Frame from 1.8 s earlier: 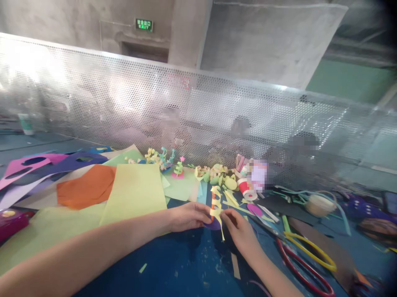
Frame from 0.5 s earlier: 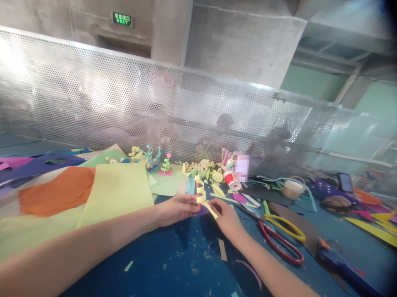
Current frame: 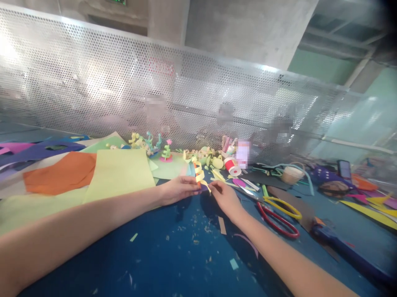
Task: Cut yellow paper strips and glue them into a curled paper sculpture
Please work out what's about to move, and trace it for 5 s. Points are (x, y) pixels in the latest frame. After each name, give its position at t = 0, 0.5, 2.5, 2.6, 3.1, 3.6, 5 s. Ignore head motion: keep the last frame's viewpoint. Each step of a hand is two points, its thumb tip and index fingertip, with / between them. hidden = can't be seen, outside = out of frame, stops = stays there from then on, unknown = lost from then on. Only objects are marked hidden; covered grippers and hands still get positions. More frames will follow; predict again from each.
curled yellow paper sculpture on purple base: (198, 177) (204, 179) (196, 168) (196, 168) (197, 171) (198, 172) (193, 169)
red and yellow handled scissors: (273, 211) (273, 211) (251, 206) (245, 202) (238, 199) (240, 200) (263, 200)
short yellow paper strip: (207, 187) (212, 196) (196, 188) (196, 190) (198, 193) (198, 195) (239, 205)
left hand: (201, 188)/(204, 186) (201, 188)/(205, 186) (190, 176)/(193, 177) (190, 177)/(194, 177) (190, 178)/(196, 179) (189, 180)/(195, 179) (187, 176)/(191, 175)
right hand: (212, 185)/(209, 188) (211, 184)/(208, 187) (241, 206)/(252, 210) (230, 203)/(246, 210) (221, 199)/(243, 207) (226, 202)/(247, 206) (247, 202)/(267, 205)

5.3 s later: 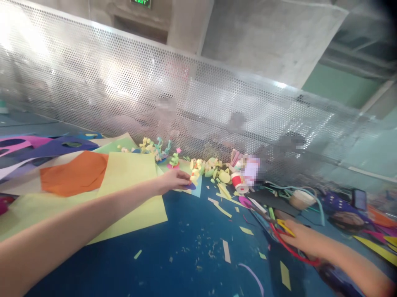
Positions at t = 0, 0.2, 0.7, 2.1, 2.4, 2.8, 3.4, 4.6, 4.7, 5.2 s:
curled yellow paper sculpture on purple base: (194, 175) (192, 170) (173, 157) (167, 157) (168, 156) stops
red and yellow handled scissors: (280, 235) (282, 235) (280, 226) stops
large yellow paper sheet: (130, 200) (130, 200) (130, 200) (130, 200) (130, 200) (130, 200) (130, 200) (115, 218) (113, 219) (124, 237)
curled yellow paper sculpture: hidden hidden hidden hidden hidden (150, 148) (155, 145) (159, 151) stops
left hand: (192, 184)/(193, 183) (190, 181)/(190, 178) (173, 166)/(171, 162) (166, 163)/(164, 163) (164, 159)/(164, 158) (148, 153)/(145, 149) (160, 155)/(159, 151) unknown

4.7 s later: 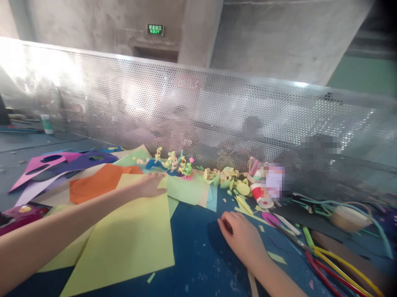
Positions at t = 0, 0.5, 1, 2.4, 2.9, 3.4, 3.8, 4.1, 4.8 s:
large yellow paper sheet: (129, 233) (139, 255) (172, 250) (169, 238) stops
magenta paper circle: (271, 219) (271, 219) (271, 219) (269, 216) (269, 215) (263, 207) (269, 205) (285, 198) (259, 224)
left hand: (166, 189)/(166, 176) (182, 203)/(184, 198) (197, 190)/(200, 173) (175, 184)/(178, 178) stops
right hand: (222, 220)/(226, 228) (221, 220)/(225, 227) (206, 238)/(204, 220) (272, 217)/(276, 221) (277, 212)/(275, 214) (268, 207)/(265, 202) (273, 209)/(273, 201) (282, 201)/(280, 196) (255, 210)/(253, 211)

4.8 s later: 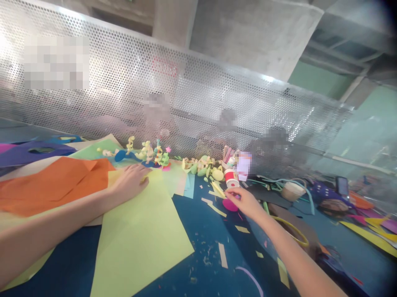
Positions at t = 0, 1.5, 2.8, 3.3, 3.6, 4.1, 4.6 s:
tan paper strip: (223, 255) (223, 255) (230, 242) (245, 222) (248, 218) hidden hidden
left hand: (147, 177)/(152, 171) (146, 177)/(151, 172) (146, 179)/(151, 173) (147, 179)/(152, 172) (147, 179)/(151, 173) (146, 178)/(150, 172) (146, 163)/(149, 160)
right hand: (227, 194)/(225, 195) (208, 178)/(203, 179) (232, 240)/(230, 241) (237, 225)/(239, 218) (245, 221)/(242, 221) (227, 167)/(225, 164) (201, 191)/(198, 187)

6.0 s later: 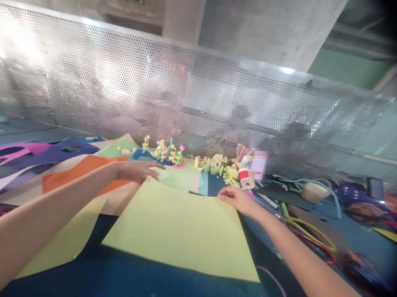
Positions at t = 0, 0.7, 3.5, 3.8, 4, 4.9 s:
large yellow paper sheet: (183, 231) (163, 228) (93, 183) stops
smaller yellow paper sheet: (59, 242) (59, 242) hidden (173, 205) (188, 198) (193, 190)
right hand: (218, 196)/(219, 198) (243, 207)/(241, 200) unknown

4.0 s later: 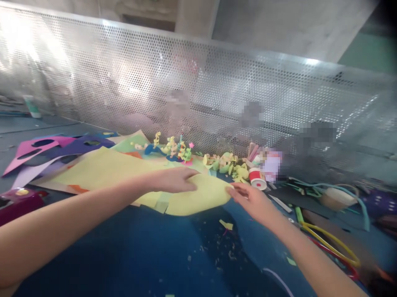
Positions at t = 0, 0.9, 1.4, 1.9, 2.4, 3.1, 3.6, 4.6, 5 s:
smaller yellow paper sheet: (195, 193) (201, 186) (203, 187) (202, 189) (202, 192) (201, 195) (205, 193) (205, 189) (206, 189)
left hand: (198, 189)/(201, 177) (191, 177)/(189, 175) (184, 165)/(197, 175) (192, 176)/(195, 177) (189, 175)/(194, 174) (193, 183)/(195, 177) (196, 189)/(195, 177) (195, 186)/(194, 176) (196, 190)/(195, 176)
right hand: (229, 194)/(226, 192) (237, 173)/(233, 166) (215, 189)/(212, 188) (217, 191)/(213, 183) (220, 193)/(215, 189) (217, 193)/(217, 181) (217, 193)/(219, 182) (219, 189)/(221, 180) (219, 189)/(223, 181)

